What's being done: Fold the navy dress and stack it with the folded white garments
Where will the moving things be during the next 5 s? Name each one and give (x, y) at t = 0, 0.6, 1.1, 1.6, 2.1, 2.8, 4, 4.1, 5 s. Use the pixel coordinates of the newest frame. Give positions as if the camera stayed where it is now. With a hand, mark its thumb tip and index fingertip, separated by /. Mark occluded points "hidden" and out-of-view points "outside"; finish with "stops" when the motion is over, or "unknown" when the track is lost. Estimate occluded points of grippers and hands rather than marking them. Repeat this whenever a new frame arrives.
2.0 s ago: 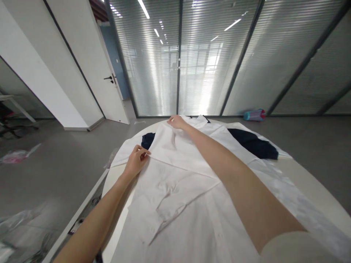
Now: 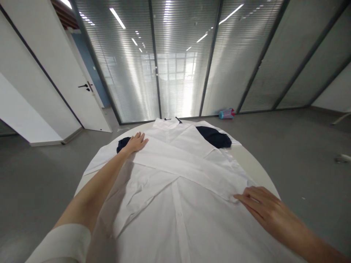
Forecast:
left hand: (147, 140)/(145, 134) (163, 148)/(164, 145) (175, 175)/(175, 154) (150, 149)/(147, 140) (151, 150)/(148, 140) (151, 140)/(150, 138) (167, 134)/(169, 125) (170, 137)/(174, 128) (179, 136)/(181, 134)
right hand: (247, 205)/(233, 201) (208, 177)/(205, 177) (187, 178)/(185, 162) (187, 178)/(186, 162) (157, 172)/(159, 156) (168, 175)/(168, 160) unknown

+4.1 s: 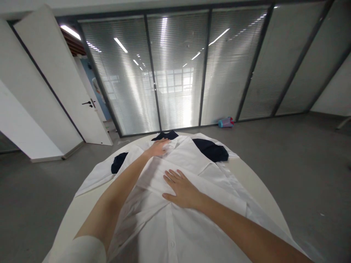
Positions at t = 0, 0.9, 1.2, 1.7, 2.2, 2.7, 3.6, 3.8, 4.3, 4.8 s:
white long-sleeved shirt: (170, 201) (169, 203) (169, 203) (169, 204) (169, 203) (169, 204) (168, 204) (169, 203) (169, 205) (173, 208)
left hand: (166, 151)/(170, 141) (175, 149)/(177, 147) (182, 150)/(178, 149) (169, 145)/(171, 143) (170, 145)/(169, 139) (175, 145)/(173, 141) (173, 151)/(173, 146) (172, 150)/(173, 146) (149, 178)/(152, 168) (154, 188)/(159, 185)

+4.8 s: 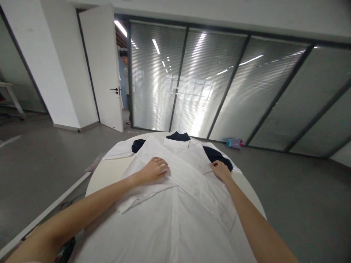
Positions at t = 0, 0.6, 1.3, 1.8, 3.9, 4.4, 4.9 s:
white long-sleeved shirt: (175, 194) (175, 193) (175, 191) (170, 190) (164, 189) (162, 190) (161, 186)
left hand: (167, 171)/(170, 171) (256, 262)/(266, 252) (254, 248)/(261, 250) (207, 247)/(196, 247) unknown
right hand: (211, 163)/(212, 165) (212, 165)/(215, 170) (213, 165)/(214, 167) (202, 155)/(205, 159) (178, 142)/(179, 142) (179, 142)/(179, 141) (176, 141)/(178, 140)

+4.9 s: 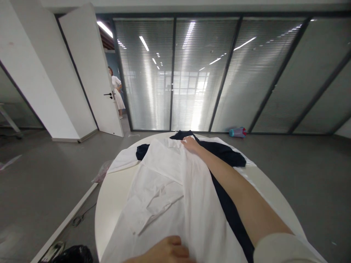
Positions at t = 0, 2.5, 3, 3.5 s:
right hand: (181, 141)/(183, 140) (162, 240)/(153, 235) outside outside

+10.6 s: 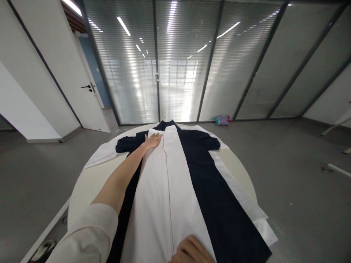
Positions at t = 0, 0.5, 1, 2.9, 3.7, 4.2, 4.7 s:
white long-sleeved shirt: (166, 186) (166, 186) (164, 194) (161, 192) (165, 194) (164, 191) (164, 169)
left hand: (161, 139)/(163, 136) (172, 149)/(171, 144) (176, 194)/(180, 174) outside/(142, 253) (122, 242)/(148, 229) (131, 226)/(146, 221) (146, 174)/(137, 185)

